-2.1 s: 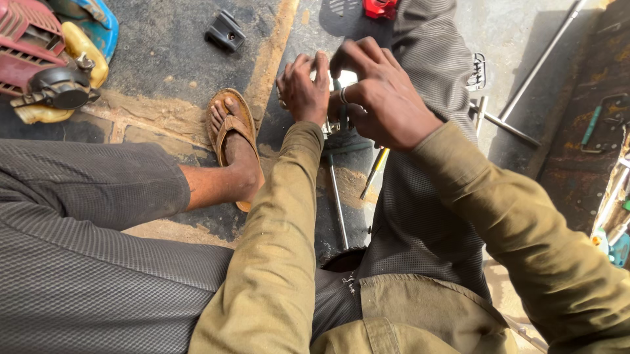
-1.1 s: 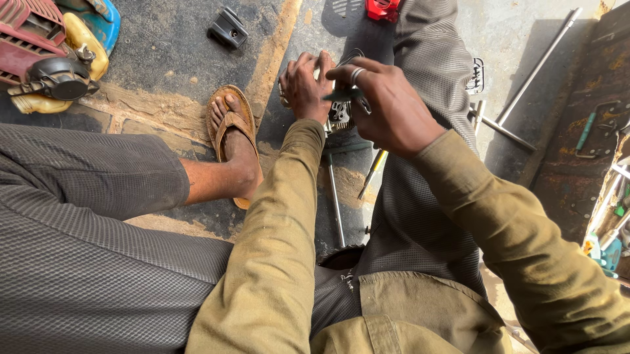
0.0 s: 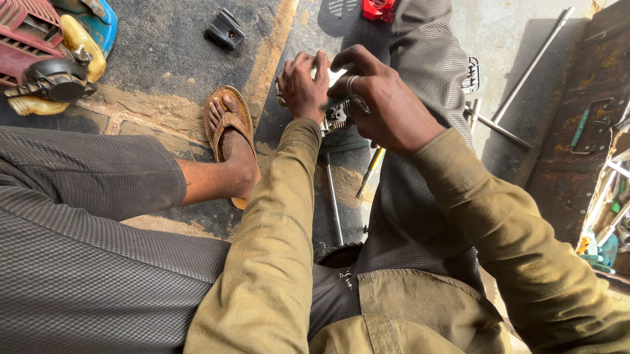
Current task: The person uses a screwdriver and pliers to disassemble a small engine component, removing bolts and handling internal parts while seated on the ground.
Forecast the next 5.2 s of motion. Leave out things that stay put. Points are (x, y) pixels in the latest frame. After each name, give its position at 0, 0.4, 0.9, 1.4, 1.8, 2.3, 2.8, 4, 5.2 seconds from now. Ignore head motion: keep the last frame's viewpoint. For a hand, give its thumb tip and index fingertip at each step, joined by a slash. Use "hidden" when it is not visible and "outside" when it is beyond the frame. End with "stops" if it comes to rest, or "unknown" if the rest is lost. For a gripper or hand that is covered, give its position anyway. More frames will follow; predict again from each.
small engine block: (329, 98) (329, 98) (328, 96) (323, 96) (313, 103) (319, 104) (326, 96) stops
teal-handled T screwdriver: (352, 98) (355, 92) (346, 85) (348, 89) (332, 102) (334, 96) (353, 139) (341, 165) (470, 187)
small black intake spacer with holes: (337, 112) (337, 112) (337, 112) (337, 112) (337, 112) (337, 112) (337, 112) (340, 111) (488, 152)
left hand: (324, 53)/(323, 69) (323, 50)/(323, 69) (324, 51)/(324, 66) (321, 50)/(323, 67) (313, 64)/(317, 73) (318, 63)/(318, 72) (320, 54)/(320, 69) (319, 54)/(323, 70) (322, 60)/(318, 63)
right hand: (345, 103)/(329, 90) (339, 108)/(336, 82) (343, 99)/(335, 80) (344, 103)/(336, 82) (335, 119)/(321, 91) (337, 106)/(328, 89) (351, 115)/(345, 104) (350, 117)/(348, 120) (491, 162)/(488, 160)

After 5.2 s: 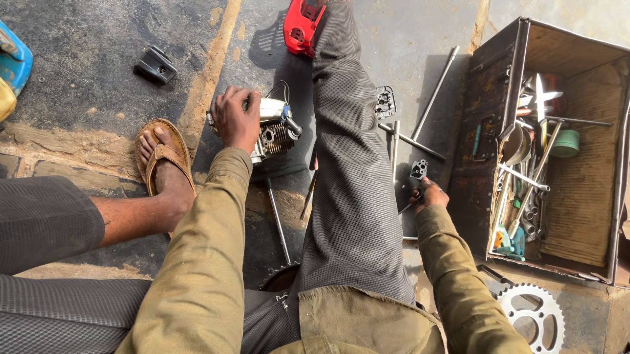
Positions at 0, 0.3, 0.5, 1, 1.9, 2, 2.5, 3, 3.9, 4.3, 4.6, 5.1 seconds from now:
small engine block: (263, 126) (264, 126) (263, 123) (266, 123) (265, 119) (265, 121) (249, 127) (237, 131) (233, 118) (228, 113) (219, 95) (220, 98)
teal-handled T screwdriver: (411, 203) (410, 206) (410, 204) (432, 183) (341, 115) (340, 118) (334, 132) (304, 134) (304, 154) (308, 142) hidden hidden
left hand: (257, 95)/(254, 98) (259, 96)/(257, 100) (259, 98)/(256, 100) (272, 109)/(260, 95) (296, 123)/(299, 84) (300, 122)/(302, 93) (276, 109)/(281, 103) (237, 93)/(241, 94) (203, 80)/(213, 83) (199, 90)/(194, 84) (210, 93)/(188, 79) (223, 109)/(207, 111)
right hand: (425, 179)/(422, 177) (422, 182)/(421, 183) (421, 184)/(421, 187) (443, 159)/(440, 157) (335, 103)/(336, 93) (331, 109)/(333, 101) (329, 119)/(329, 111) (302, 129)/(294, 130) (241, 165)/(257, 122) (243, 159)/(257, 129) (236, 130)/(250, 105) (232, 127)/(240, 101)

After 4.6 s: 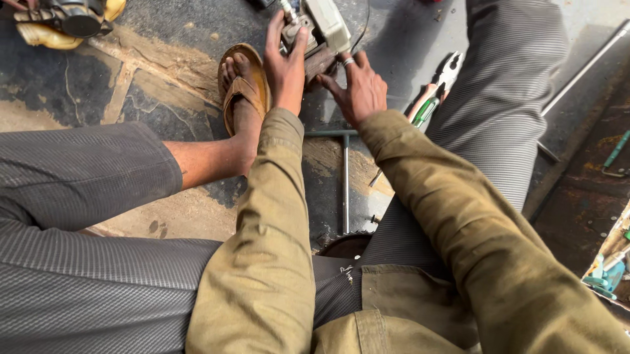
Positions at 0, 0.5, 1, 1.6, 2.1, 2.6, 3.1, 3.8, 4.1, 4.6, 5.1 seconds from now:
small engine block: (313, 34) (313, 39) (339, 64) (338, 68) (332, 75) (343, 69) (338, 68) (332, 62) (330, 65) (335, 69) (336, 69)
left hand: (305, 30)/(283, 7) (313, 52)/(292, 50) (315, 21)/(306, 55) (355, 69)/(312, 32) (342, 79)/(319, 36) (343, 89)/(342, 34) (344, 88)/(327, 35) (359, 69)/(322, 24) (357, 67)/(323, 26) (363, 65)/(324, 30) (367, 63)/(327, 31)
right hand: (320, 80)/(343, 53) (318, 76)/(335, 47) (342, 44)/(357, 42) (356, 60)/(360, 57) (384, 102)/(378, 94) (529, 46)/(535, 34) (542, 132)/(544, 136) (608, 26)/(613, 11) outside outside outside

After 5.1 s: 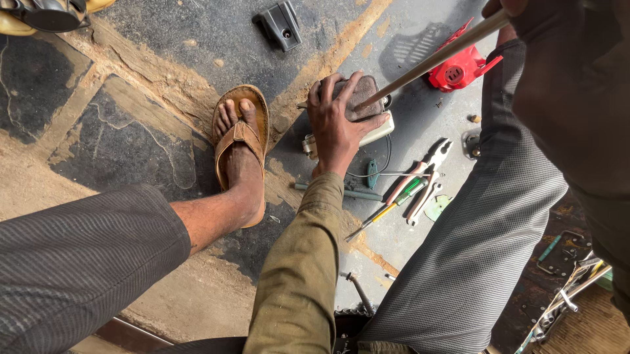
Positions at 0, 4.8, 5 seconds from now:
small engine block: (356, 116) (367, 136) (366, 139)
long metal T-handle wrench: (438, 59) (421, 41) (437, 28)
left hand: (389, 121)/(359, 75) (397, 127)/(381, 93) (398, 131)/(381, 97)
right hand: (526, 58)/(520, 52) (474, 6)/outside outside

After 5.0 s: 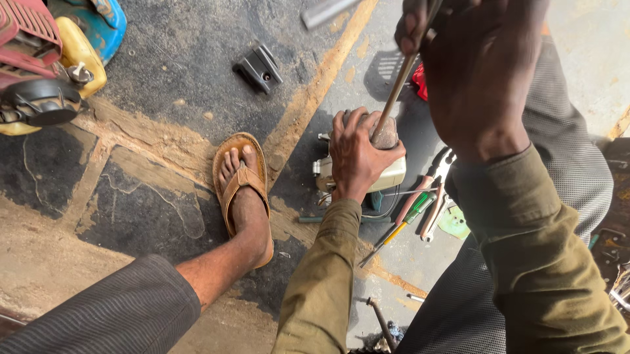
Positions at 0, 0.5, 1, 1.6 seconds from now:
long metal T-handle wrench: (404, 71) (398, 65) (404, 50) (419, 43)
right hand: outside/(446, 14) outside outside/(395, 40) outside

